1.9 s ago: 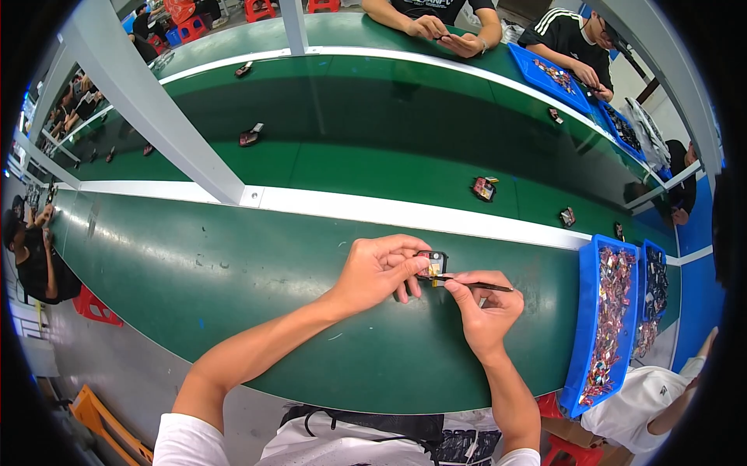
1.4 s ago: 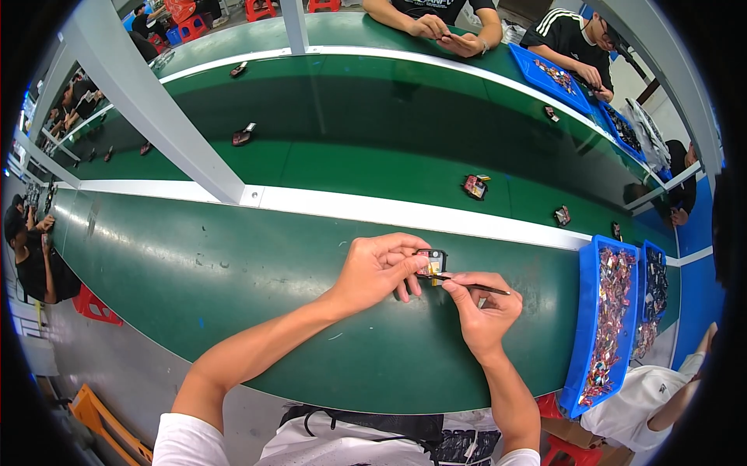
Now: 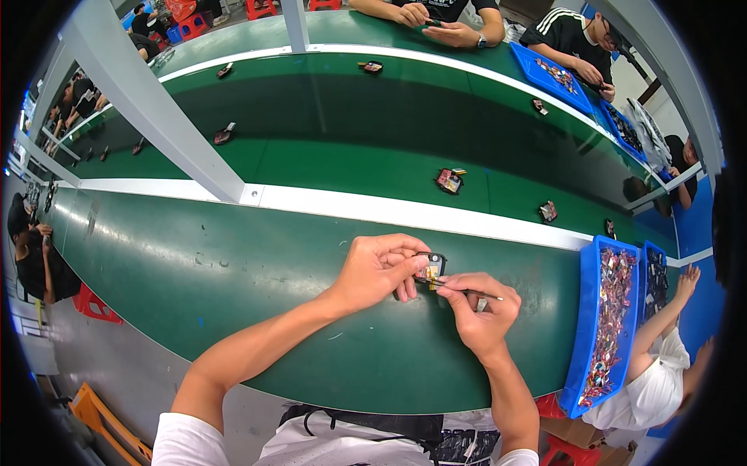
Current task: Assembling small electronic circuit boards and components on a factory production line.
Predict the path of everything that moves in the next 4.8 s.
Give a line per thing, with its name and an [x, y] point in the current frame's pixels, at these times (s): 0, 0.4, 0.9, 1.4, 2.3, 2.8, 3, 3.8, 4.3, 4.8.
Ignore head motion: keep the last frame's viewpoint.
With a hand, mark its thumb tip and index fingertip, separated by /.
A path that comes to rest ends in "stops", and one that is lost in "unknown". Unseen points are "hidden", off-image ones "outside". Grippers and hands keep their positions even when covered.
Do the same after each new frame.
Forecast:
black tweezers: [465, 289] [457, 298] [482, 267] [472, 266] [488, 265] [484, 271] [481, 270] [490, 267] [491, 274] [486, 277]
black circuit module with battery: [431, 269] [433, 274] [412, 185] [368, 161] stops
black circuit module with battery: [449, 181] [449, 181] [449, 181] [449, 181] [434, 212] [454, 258] [451, 257] [457, 262] stops
left hand: [422, 262]/[428, 254] [424, 269]/[425, 257] [382, 167]/[376, 162] [405, 155]/[398, 152] [419, 197]/[415, 196] [441, 249]/[440, 242] [441, 250]/[441, 243] [444, 255]/[445, 247] stops
right hand: [444, 285]/[451, 282] [435, 287]/[439, 289] [465, 264]/[476, 261] [456, 264]/[469, 261] [472, 265]/[482, 264] [469, 271]/[479, 266] [467, 270]/[476, 265] [474, 266]/[479, 262] [470, 271]/[479, 268] [467, 272]/[473, 271]

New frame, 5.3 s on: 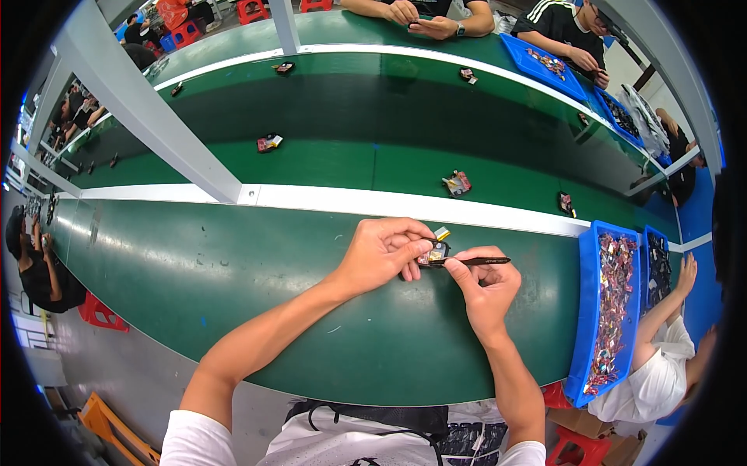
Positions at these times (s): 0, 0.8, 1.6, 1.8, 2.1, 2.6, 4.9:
black tweezers: [472, 261] [462, 272] [446, 278] [470, 264] [468, 256] [471, 254] [489, 253]
black circuit module with battery: [434, 252] [430, 246] [428, 249] [430, 207] [350, 143] [271, 150] [271, 150]
black circuit module with battery: [458, 183] [458, 183] [458, 183] [458, 183] [458, 183] [417, 183] [455, 250]
left hand: [427, 244]/[432, 241] [426, 244]/[429, 237] [422, 247]/[421, 236] [410, 200]/[405, 194] [337, 134]/[321, 128] [400, 175]/[407, 169] [450, 246]/[452, 236]
right hand: [450, 259]/[459, 257] [442, 266]/[449, 265] [428, 269]/[431, 269] [452, 257]/[462, 254] [452, 252]/[464, 249] [455, 250]/[466, 248] [474, 253]/[478, 250]

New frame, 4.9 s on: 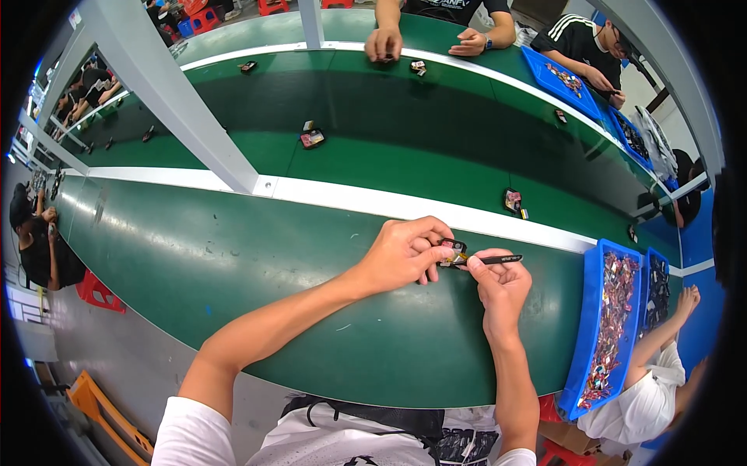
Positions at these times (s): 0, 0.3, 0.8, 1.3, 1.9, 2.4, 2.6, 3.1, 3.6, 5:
black tweezers: [488, 261] [487, 261] [483, 266] [477, 269] [477, 266] [472, 276] [470, 279] [467, 285] [481, 264] [486, 259]
black circuit module with battery: [452, 253] [448, 251] [444, 249] [443, 248] [441, 246] [439, 245] [440, 245] [445, 249] [419, 176] [325, 135]
black circuit module with battery: [514, 200] [514, 200] [514, 200] [514, 200] [514, 200] [514, 200] [514, 200] [514, 200] [514, 200] [443, 264]
left hand: [447, 250]/[450, 241] [445, 249]/[447, 241] [444, 250]/[444, 244] [440, 248]/[442, 241] [436, 244]/[438, 240] [438, 247]/[437, 240] [439, 248]/[437, 241] [436, 250]/[432, 244] [399, 164]/[396, 166] [431, 239]/[423, 239]
right hand: [472, 260]/[477, 256] [469, 261]/[475, 256] [465, 264]/[475, 260] [459, 265]/[466, 264] [460, 265]/[469, 261] [452, 270]/[460, 268] [450, 271]/[456, 269] [447, 272]/[450, 272] [464, 260]/[476, 258] [465, 258]/[474, 254]

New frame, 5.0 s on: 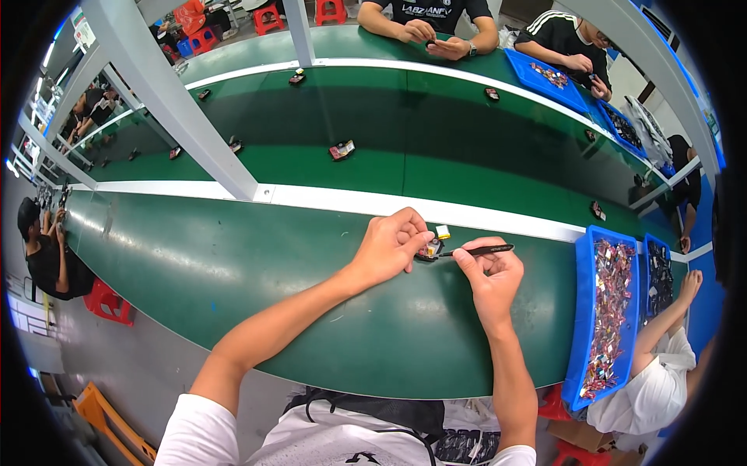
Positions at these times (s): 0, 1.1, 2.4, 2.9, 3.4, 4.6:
black tweezers: [479, 250] [475, 252] [460, 281] [455, 287] [451, 287] [445, 291]
black circuit module with battery: [431, 247] [432, 249] [396, 251] [392, 253] stops
left hand: [428, 236]/[422, 237] [431, 244]/[430, 237] [398, 263]/[412, 248] [395, 260]/[411, 251] stops
right hand: [459, 251]/[467, 247] [457, 254]/[461, 249] [436, 278]/[444, 278] [430, 282]/[436, 281] [426, 283]/[435, 282] [421, 288]/[431, 284]

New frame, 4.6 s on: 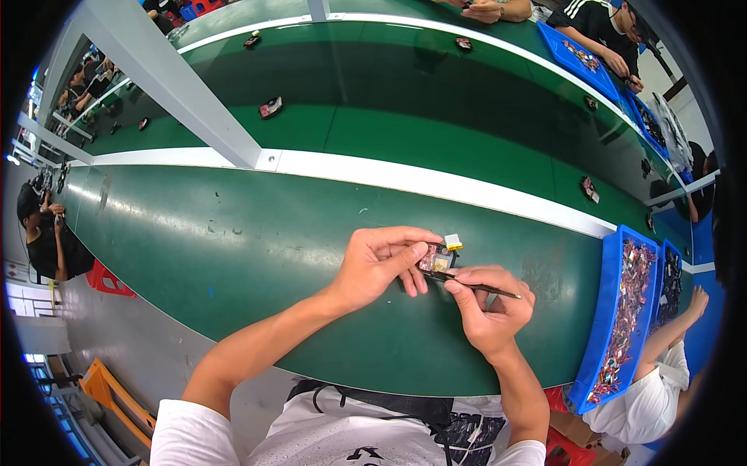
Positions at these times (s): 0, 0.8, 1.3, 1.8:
black tweezers: [480, 287] [476, 302] [473, 304] [465, 305]
left hand: [424, 246]/[439, 240] [429, 257]/[440, 242] [432, 263]/[439, 242] [431, 256]/[434, 240]
right hand: [452, 280]/[465, 278] [445, 283]/[453, 287] [448, 284]/[449, 286] [441, 283]/[441, 285]

